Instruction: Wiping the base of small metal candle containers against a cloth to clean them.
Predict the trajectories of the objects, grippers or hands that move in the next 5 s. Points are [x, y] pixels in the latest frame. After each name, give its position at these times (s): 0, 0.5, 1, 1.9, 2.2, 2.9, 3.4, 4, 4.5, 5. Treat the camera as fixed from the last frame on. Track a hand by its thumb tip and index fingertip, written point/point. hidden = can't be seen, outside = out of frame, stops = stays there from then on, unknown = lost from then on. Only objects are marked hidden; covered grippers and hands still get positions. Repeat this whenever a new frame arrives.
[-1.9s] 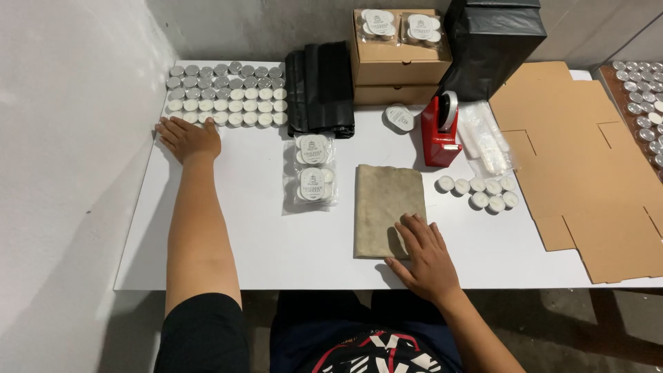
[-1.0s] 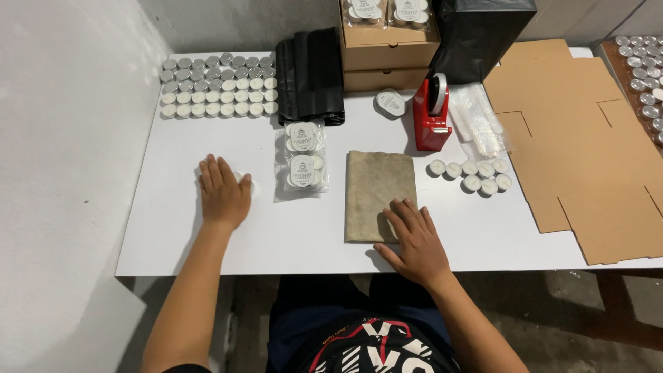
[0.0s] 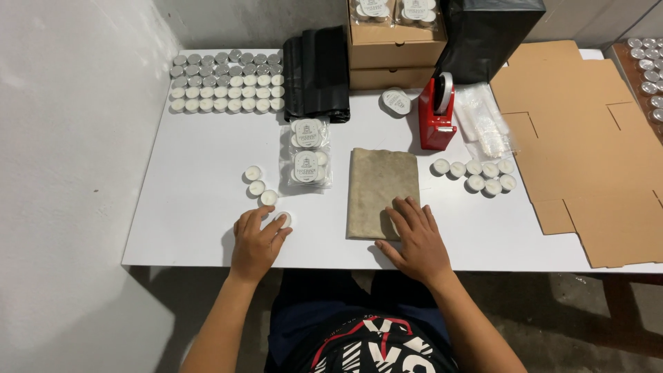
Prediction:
white tealight candle in metal cup: [283, 220] [359, 220] [372, 214] [381, 188] [368, 202] [359, 198] [359, 194] [358, 213] [366, 211] [381, 189]
left hand: [290, 228]/[284, 219] [365, 230]/[365, 211] [370, 242]/[361, 220] [380, 271]/[373, 240] [380, 271]/[372, 241] [381, 271]/[374, 240] [381, 270]/[374, 241] [381, 270]/[371, 246] [383, 271]/[372, 244] [383, 270]/[374, 240]
right hand: [375, 243]/[387, 210] [376, 240]/[389, 206] [386, 226]/[393, 194] [381, 198]/[381, 178] [368, 212]/[365, 193] [357, 209]/[354, 190] [356, 203]/[355, 186] [356, 225]/[351, 206] [364, 224]/[360, 204] [378, 204]/[375, 185]

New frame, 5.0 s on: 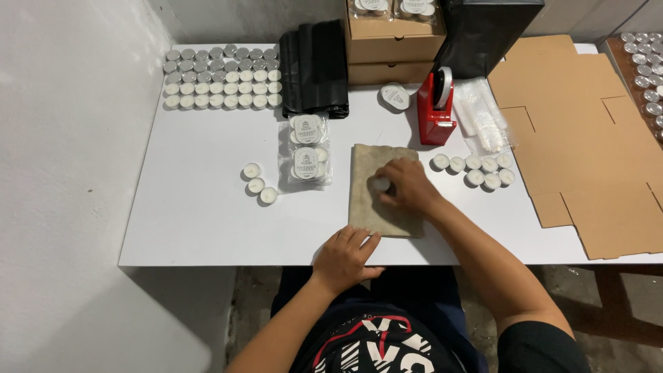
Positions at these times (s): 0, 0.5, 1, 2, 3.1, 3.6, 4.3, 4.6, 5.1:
white tealight candle in metal cup: [381, 184] [391, 178] [396, 172] [373, 201] [380, 188] [388, 172] [369, 205] [362, 212] [358, 214]
right hand: [378, 199]/[376, 180] [391, 189]/[388, 169] [393, 182]/[393, 163] [372, 209]/[365, 193] [378, 197]/[373, 180] [385, 181]/[385, 165] [369, 215]/[361, 197] [360, 222]/[355, 206] [355, 224]/[352, 209]

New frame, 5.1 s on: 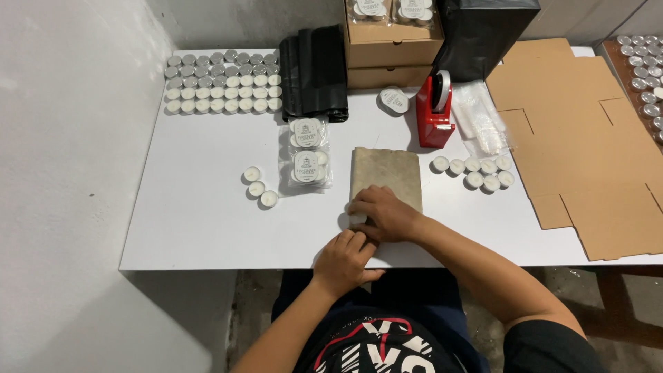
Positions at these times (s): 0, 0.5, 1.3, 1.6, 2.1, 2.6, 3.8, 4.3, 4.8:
white tealight candle in metal cup: [357, 219] [359, 215] [372, 206] [390, 170] [386, 167] [374, 196] [374, 176] [372, 185] [373, 182]
left hand: [385, 269]/[367, 249] [384, 270]/[371, 244] [386, 269]/[372, 244] [386, 270]/[376, 240] stops
right hand: [355, 228]/[351, 213] [354, 224]/[348, 210] [371, 214]/[363, 200] [387, 178]/[384, 165] [384, 177]/[381, 159] [375, 208]/[369, 187] [372, 185]/[374, 166] [369, 190]/[372, 175] [371, 190]/[374, 172]

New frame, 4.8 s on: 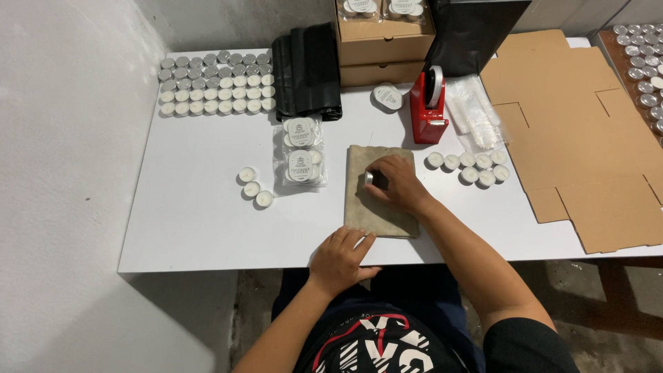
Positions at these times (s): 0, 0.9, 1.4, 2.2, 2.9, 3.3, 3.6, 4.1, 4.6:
right hand: [367, 186]/[369, 168] [367, 189]/[369, 169] [366, 193]/[368, 172] [375, 168]/[370, 163] [368, 178]/[368, 166] [366, 179]/[365, 161] [369, 181]/[369, 160] [371, 171]/[369, 163] [362, 186]/[367, 173]

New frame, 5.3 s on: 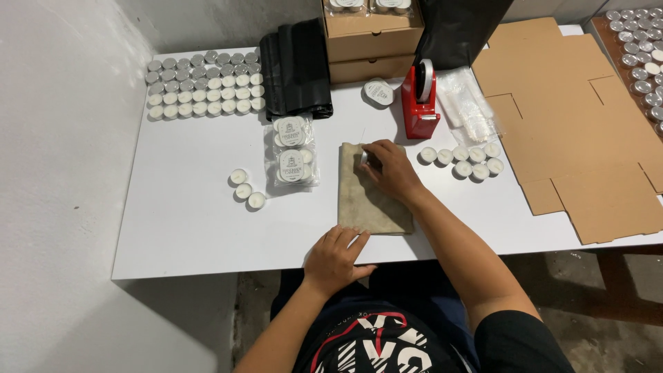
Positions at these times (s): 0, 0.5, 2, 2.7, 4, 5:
white tealight candle in metal cup: [365, 159] [361, 174] [361, 177] [366, 164] [369, 156] [361, 172]
right hand: [365, 167]/[364, 149] [359, 181]/[360, 163] [358, 184]/[359, 167] [369, 164]/[365, 154] [369, 166]/[365, 148] [359, 178]/[362, 163]

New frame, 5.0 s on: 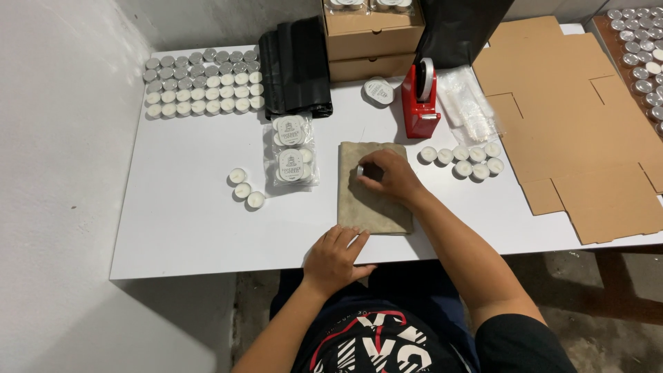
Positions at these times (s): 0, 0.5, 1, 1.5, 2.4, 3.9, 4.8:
white tealight candle in metal cup: [360, 172] [361, 176] [367, 156] [362, 171] [365, 157] [363, 182] [362, 181]
right hand: [359, 178]/[362, 162] [360, 183]/[361, 166] [366, 169]/[370, 147] [360, 174]/[359, 163] [365, 166]/[366, 146] [358, 187]/[358, 173] [358, 191]/[361, 172]

